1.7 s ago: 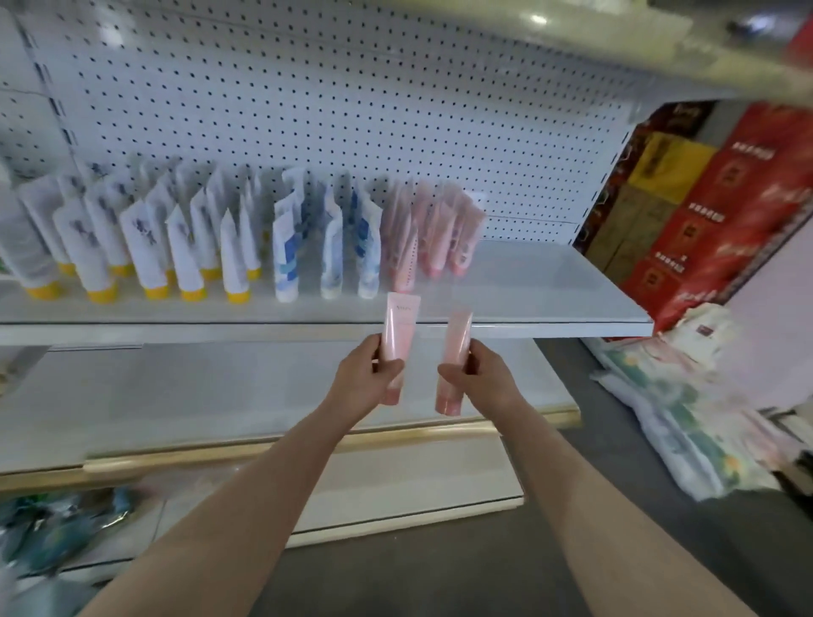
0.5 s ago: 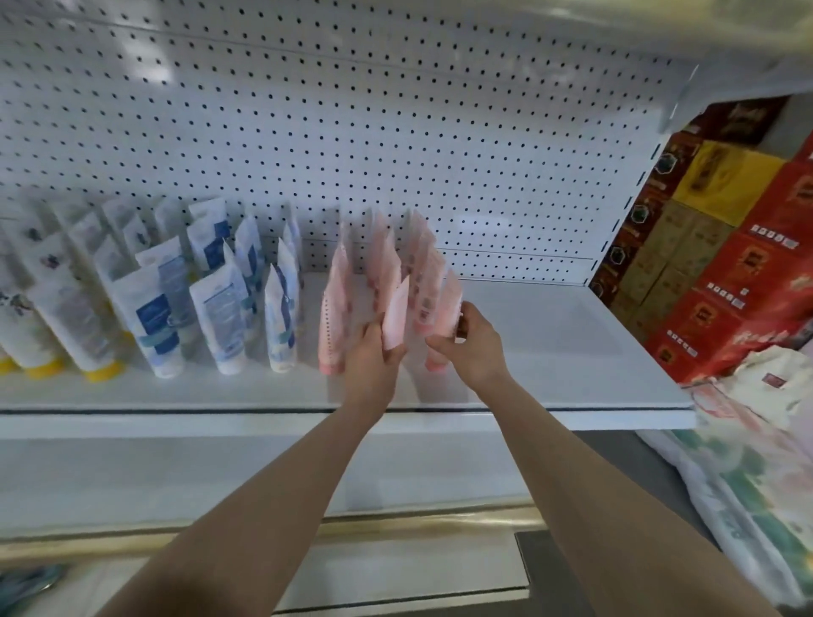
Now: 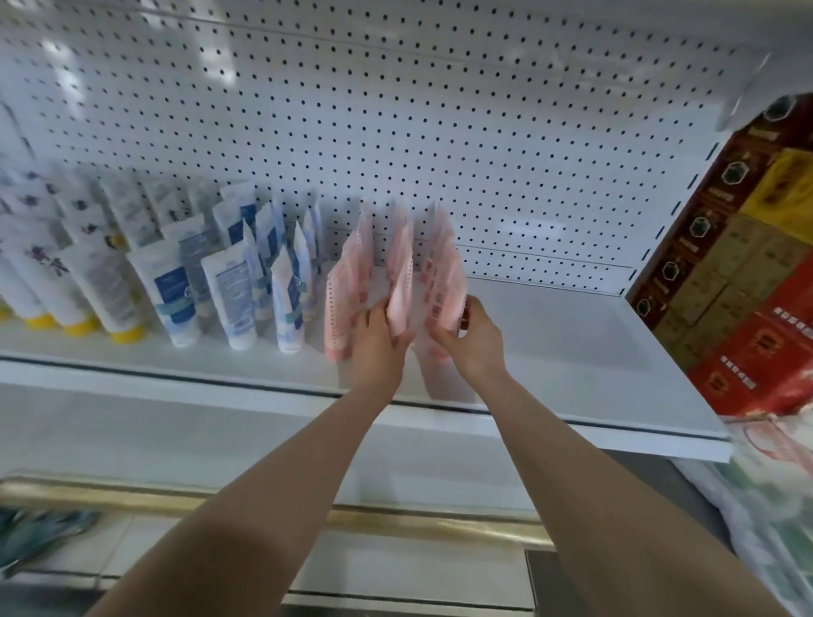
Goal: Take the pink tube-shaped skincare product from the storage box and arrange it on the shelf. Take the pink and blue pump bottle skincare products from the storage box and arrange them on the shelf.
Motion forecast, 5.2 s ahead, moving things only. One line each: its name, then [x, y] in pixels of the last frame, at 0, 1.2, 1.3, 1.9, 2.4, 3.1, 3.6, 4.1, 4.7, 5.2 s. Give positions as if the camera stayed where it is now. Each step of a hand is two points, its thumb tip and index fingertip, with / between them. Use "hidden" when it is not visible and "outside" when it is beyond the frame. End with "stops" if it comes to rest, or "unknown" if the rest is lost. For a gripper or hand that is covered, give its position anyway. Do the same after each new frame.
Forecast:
left hand: [410, 327]/[389, 301] [177, 390]/[187, 365] [102, 411]/[117, 386] outside outside outside outside outside outside outside
right hand: [433, 326]/[451, 302] [239, 425]/[253, 398] [169, 441]/[187, 414] outside outside outside outside outside outside outside

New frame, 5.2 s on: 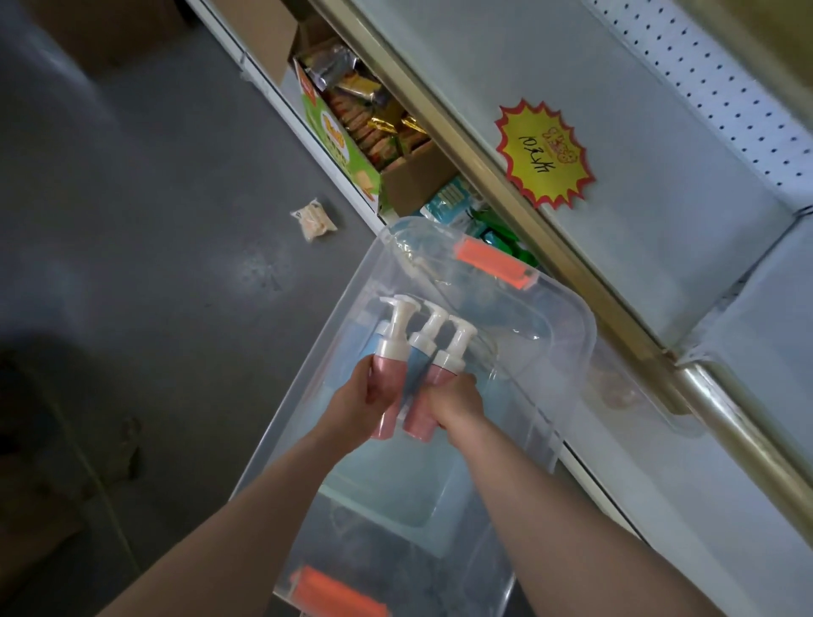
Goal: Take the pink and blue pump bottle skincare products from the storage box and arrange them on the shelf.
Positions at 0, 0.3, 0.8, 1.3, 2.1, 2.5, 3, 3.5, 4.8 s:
pink pump bottle: [390, 370] [402, 369] [511, 376] outside hidden hidden hidden hidden hidden
pink pump bottle: [438, 382] [465, 372] [629, 433] hidden hidden hidden hidden hidden hidden
left hand: [396, 383]/[386, 366] [415, 389]/[403, 364] [532, 440]/[518, 366] outside unknown
right hand: [419, 384]/[451, 385] [448, 379]/[475, 372] [585, 451]/[620, 407] unknown

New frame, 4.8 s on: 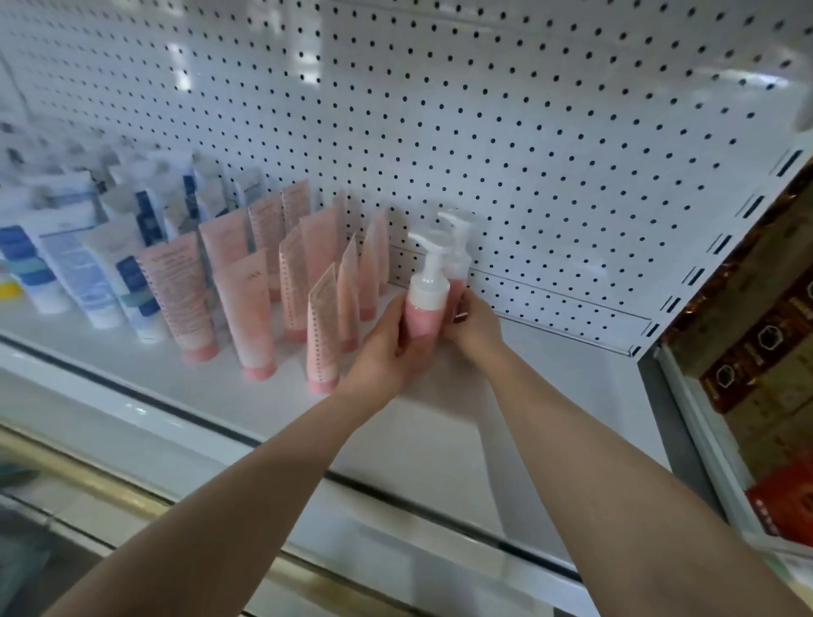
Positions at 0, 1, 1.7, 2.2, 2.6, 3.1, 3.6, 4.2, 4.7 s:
pink pump bottle: [427, 299] [435, 319] [438, 337] stops
left hand: [432, 334]/[423, 300] [433, 364]/[419, 324] [389, 379]/[386, 330] outside/[10, 386] outside outside outside outside outside
right hand: [434, 323]/[441, 310] [455, 348]/[468, 309] [445, 383]/[461, 341] [97, 442]/[121, 382] outside outside outside outside outside

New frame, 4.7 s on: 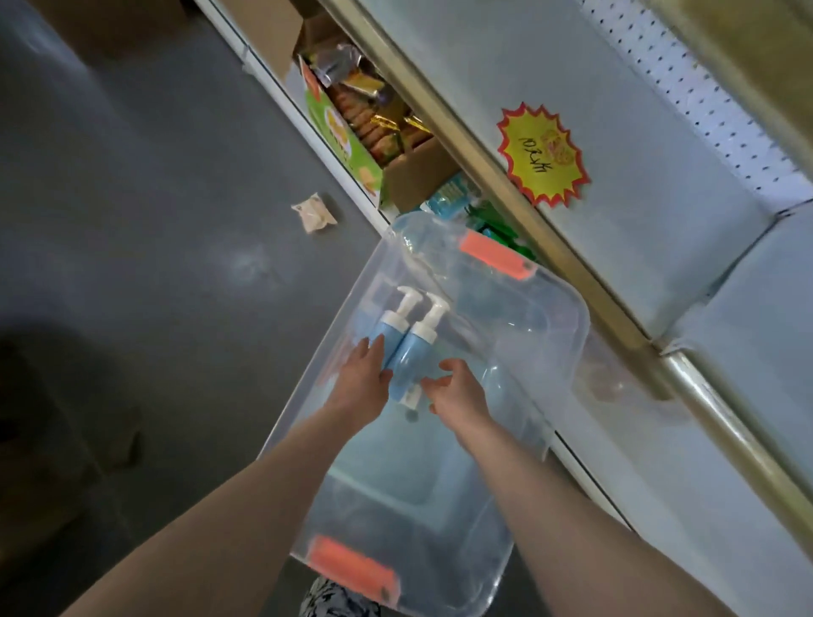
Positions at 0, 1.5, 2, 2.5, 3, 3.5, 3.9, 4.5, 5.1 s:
blue pump bottle: [387, 333] [460, 330] [707, 381] outside hidden hidden hidden hidden hidden
blue pump bottle: [414, 349] [523, 358] outside hidden hidden hidden hidden hidden hidden
left hand: [385, 368]/[376, 334] [468, 390]/[448, 331] [734, 498]/[718, 373] unknown
right hand: [416, 376]/[433, 367] [497, 385]/[525, 365] outside unknown

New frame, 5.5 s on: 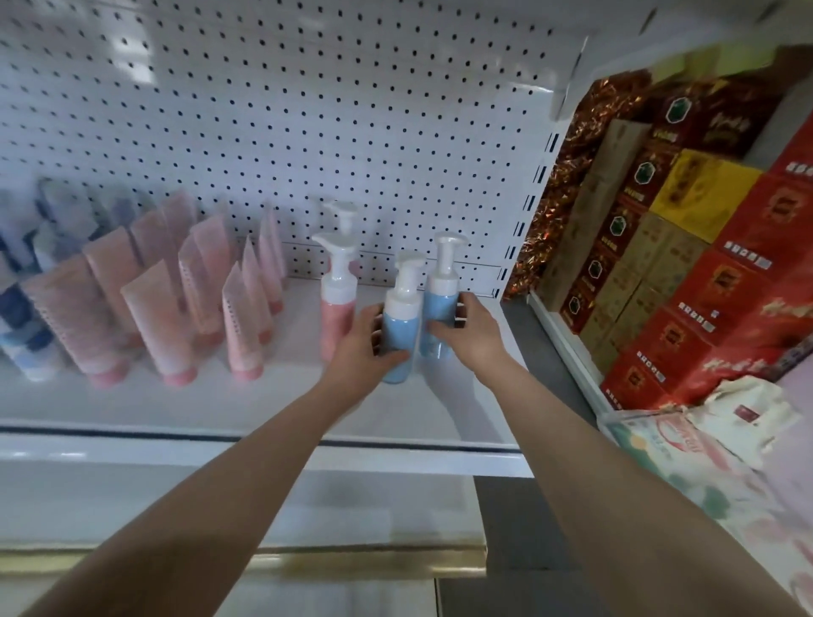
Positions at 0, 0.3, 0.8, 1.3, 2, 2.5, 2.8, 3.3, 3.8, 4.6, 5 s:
blue pump bottle: [401, 322] [402, 320] [401, 319] [427, 316] [422, 317] [423, 317] [426, 319] [427, 319] [429, 325] [428, 318] [409, 330]
blue pump bottle: [441, 298] [427, 279] [424, 270] [418, 265] stops
left hand: [405, 356]/[390, 312] [404, 358]/[392, 313] [404, 358]/[393, 312] [432, 358]/[409, 320] [389, 374]/[396, 338] [390, 381]/[393, 338] [384, 380]/[387, 340] [387, 384]/[388, 340] [387, 377]/[386, 336] [383, 379]/[391, 340] [341, 386]/[344, 369]
right hand: [427, 322]/[445, 300] [413, 309]/[424, 288] [417, 306]/[432, 275] [459, 340]/[447, 317] [443, 361]/[432, 334] [443, 362]/[438, 333] [436, 366]/[438, 334] [443, 377]/[438, 340] [435, 366]/[435, 331] [419, 366]/[423, 335] [409, 389]/[392, 381]

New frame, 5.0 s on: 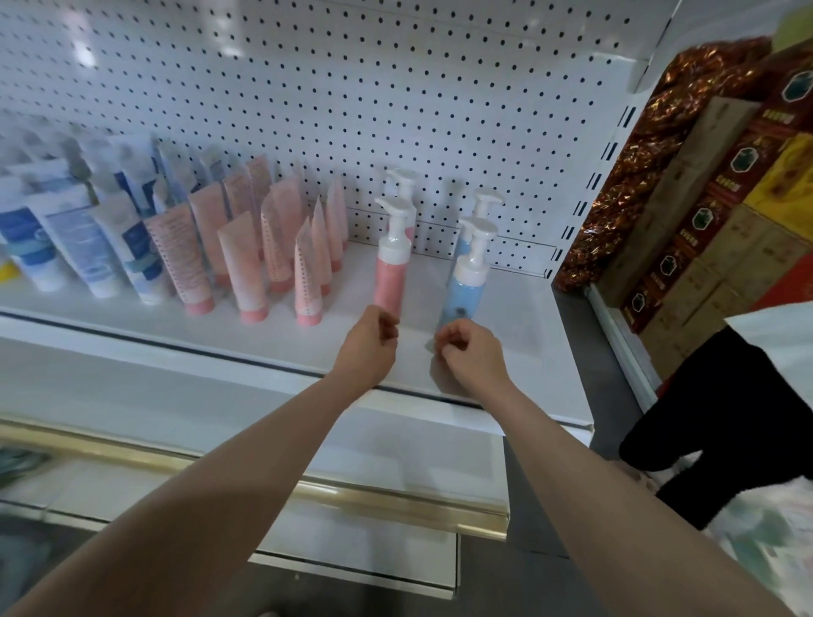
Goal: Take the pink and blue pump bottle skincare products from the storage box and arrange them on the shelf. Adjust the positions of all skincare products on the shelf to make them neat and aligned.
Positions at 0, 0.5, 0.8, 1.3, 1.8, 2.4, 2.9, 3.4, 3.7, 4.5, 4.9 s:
left hand: [388, 339]/[393, 324] [364, 320]/[372, 281] [355, 320]/[369, 288] [364, 326]/[371, 290] [383, 255]/[400, 220] [448, 179]/[465, 170] [447, 184]/[462, 196] [475, 195]/[474, 177] [479, 198]/[479, 185] [444, 160]/[465, 145] [393, 156]/[397, 152]
right hand: [450, 349]/[435, 339] [405, 324]/[395, 291] [409, 323]/[390, 288] [409, 331]/[402, 297] [432, 258]/[416, 224] [507, 186]/[486, 175] [473, 189]/[472, 182] [484, 187]/[477, 193] [482, 185]/[481, 189] [469, 163]/[469, 152] [406, 171]/[407, 162]

